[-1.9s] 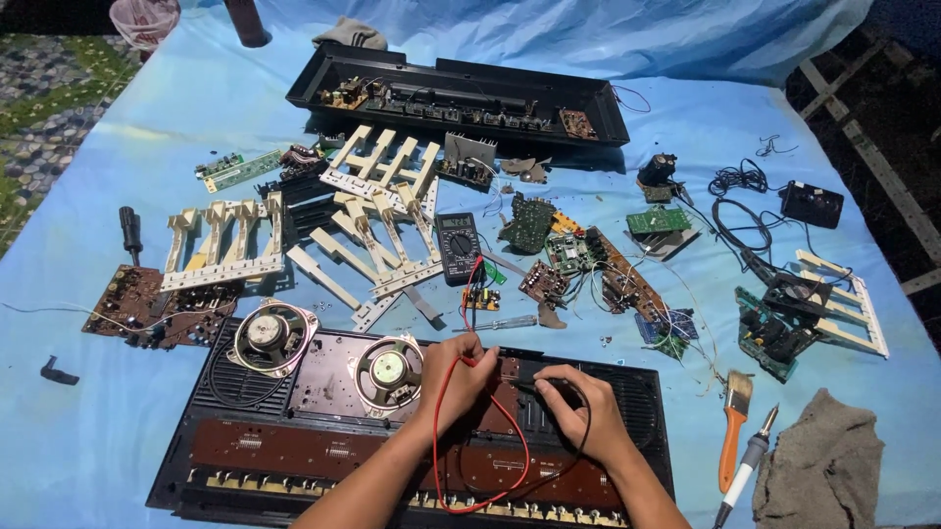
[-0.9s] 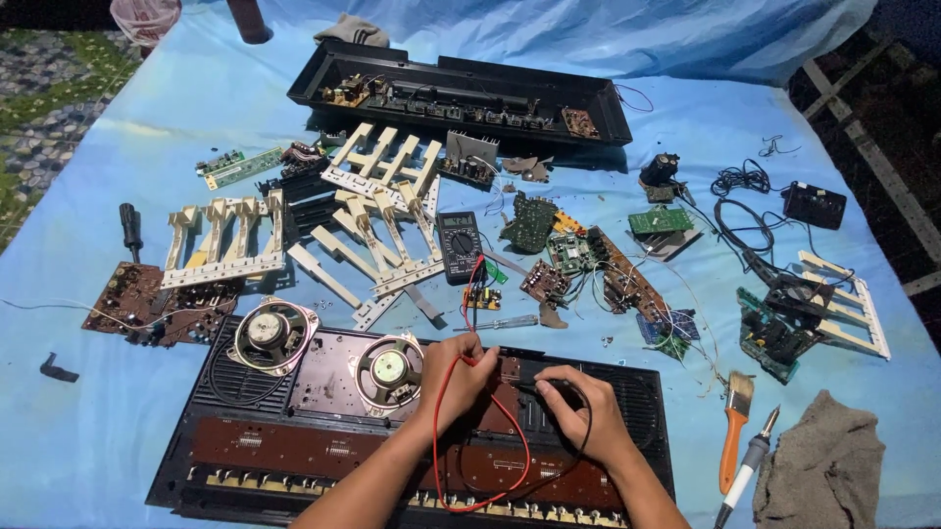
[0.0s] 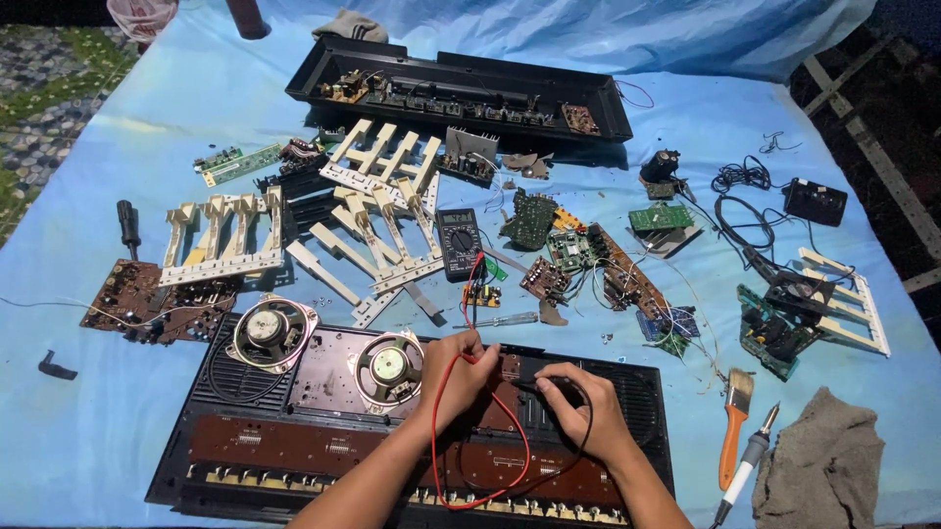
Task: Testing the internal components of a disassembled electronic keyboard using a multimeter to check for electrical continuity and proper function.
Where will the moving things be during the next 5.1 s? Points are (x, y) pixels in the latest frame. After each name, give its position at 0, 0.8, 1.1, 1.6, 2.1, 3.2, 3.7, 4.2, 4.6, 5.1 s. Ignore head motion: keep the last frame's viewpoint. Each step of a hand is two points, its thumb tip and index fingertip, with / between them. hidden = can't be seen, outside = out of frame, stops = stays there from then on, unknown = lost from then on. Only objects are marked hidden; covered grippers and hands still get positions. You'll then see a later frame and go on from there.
red multimeter probe with lead: (469, 359) (475, 368) (465, 365) (398, 386) (270, 418) (465, 392) (468, 391) (466, 397) stops
black multimeter probe with lead: (534, 384) (541, 381) (541, 383) (558, 382) (569, 399) (532, 407) stops
left hand: (495, 348)/(474, 369) (504, 356)/(487, 377) (496, 350)/(480, 373) (417, 354)/(411, 384) (283, 378)/(280, 410) (492, 375)/(477, 398) stops
right hand: (543, 386)/(540, 376) (550, 375)/(544, 373) (551, 377)/(545, 376) (564, 373)/(561, 371) (576, 382)/(574, 381) (539, 402)/(534, 398) stops

